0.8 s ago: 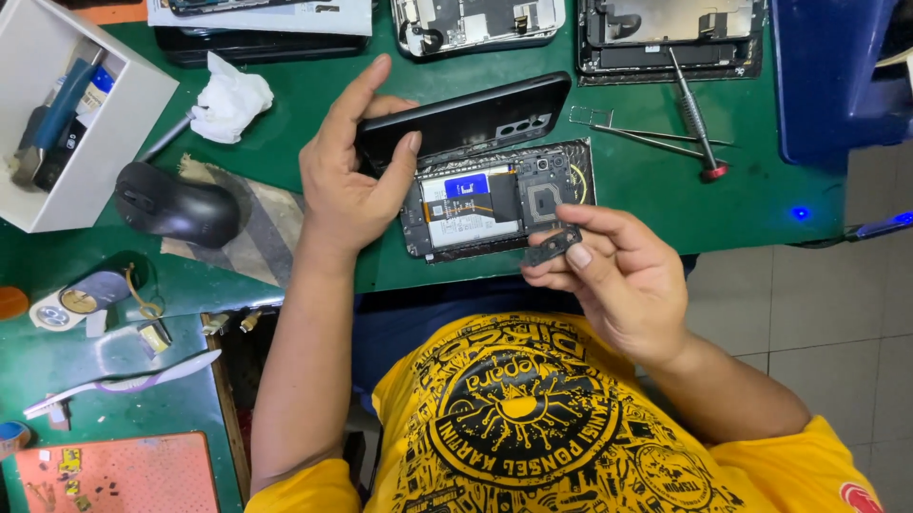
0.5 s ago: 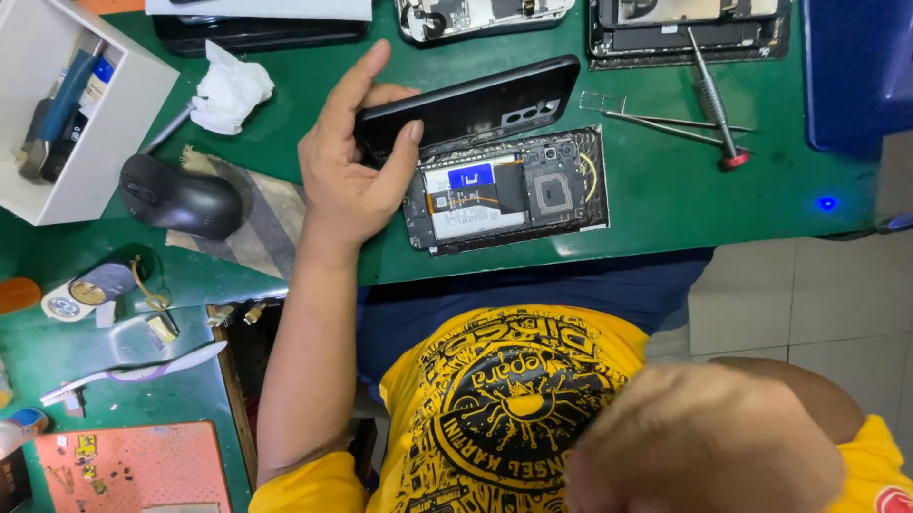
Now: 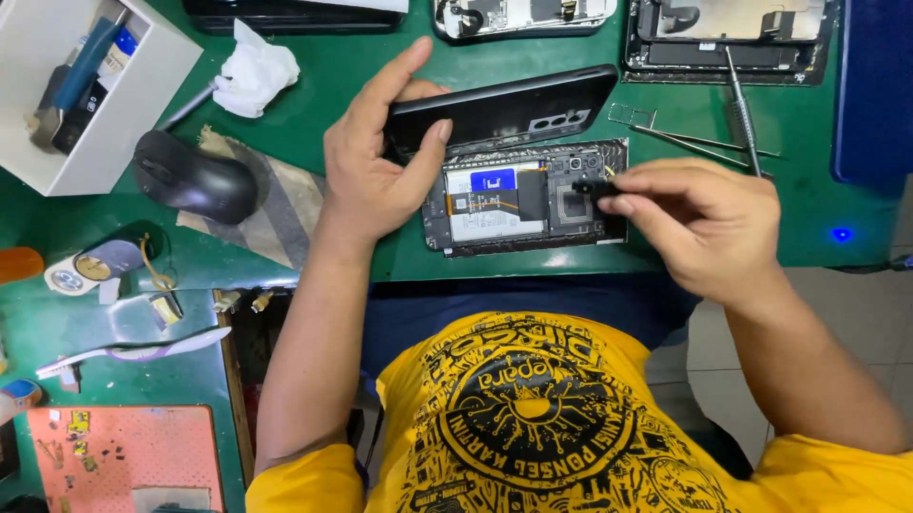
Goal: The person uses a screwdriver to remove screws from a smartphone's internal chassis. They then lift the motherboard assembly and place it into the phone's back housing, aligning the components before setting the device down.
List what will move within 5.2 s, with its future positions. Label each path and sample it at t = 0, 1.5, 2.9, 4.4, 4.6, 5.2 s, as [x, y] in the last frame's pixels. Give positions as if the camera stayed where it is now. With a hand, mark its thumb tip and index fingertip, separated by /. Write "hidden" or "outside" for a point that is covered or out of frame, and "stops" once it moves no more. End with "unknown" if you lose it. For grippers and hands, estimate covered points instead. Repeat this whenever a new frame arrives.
black phone back housing: [499, 113] [502, 109] [505, 110] [523, 152] [528, 164] [530, 189]
small black camera lens cover: [595, 187] [577, 162] [575, 160] hidden hidden hidden
left hand: [444, 119]/[419, 52] [448, 122]/[428, 59] [448, 125]/[432, 64] [453, 161]/[466, 119] [457, 176]/[483, 143] [458, 216]/[505, 191]
right hand: [615, 201]/[619, 184] [589, 200]/[604, 197] [556, 236]/[593, 170] [633, 156]/[629, 128] [637, 159]/[632, 135] [627, 204]/[614, 181]

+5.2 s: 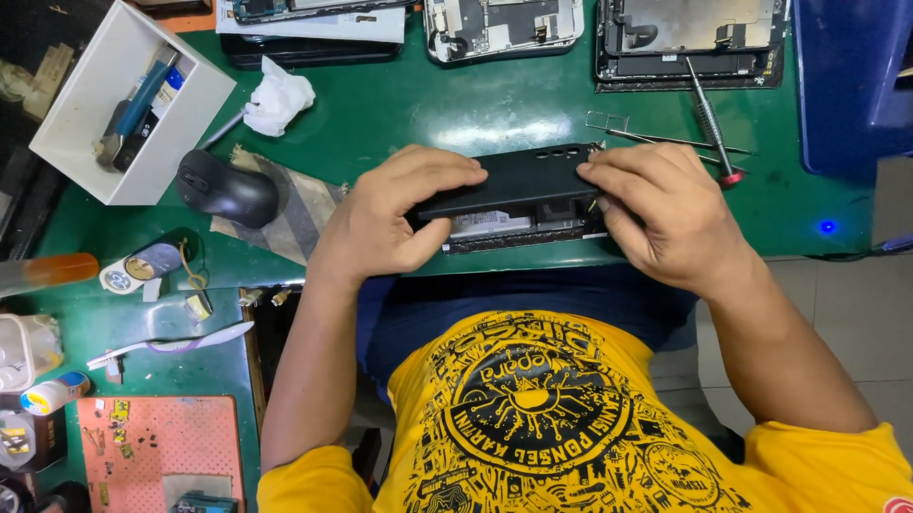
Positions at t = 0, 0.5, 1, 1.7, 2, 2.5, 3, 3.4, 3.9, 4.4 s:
black phone back housing: [506, 181] [514, 199] [518, 207] [535, 204] [544, 240] [537, 217] [547, 290] [552, 303] [541, 274] [540, 274]
phone chassis with battery and motherboard: [511, 222] hidden hidden hidden hidden [548, 235] hidden hidden hidden hidden
left hand: [445, 206]/[482, 182] [452, 255]/[488, 202] [476, 261]/[491, 199] [539, 277]/[526, 166] [526, 246]/[524, 223] [498, 250]/[498, 221] [517, 271]/[523, 295] [537, 294]/[548, 288] [510, 282]/[522, 270] [513, 282]/[518, 271]
right hand: [594, 193]/[581, 173] [585, 228]/[575, 209] [577, 244]/[575, 211] [605, 218]/[603, 186] [613, 256]/[609, 209] [633, 223]/[620, 174] [606, 209]/[581, 185] [561, 221]/[549, 208] [593, 220]/[583, 204] [601, 209]/[577, 192]

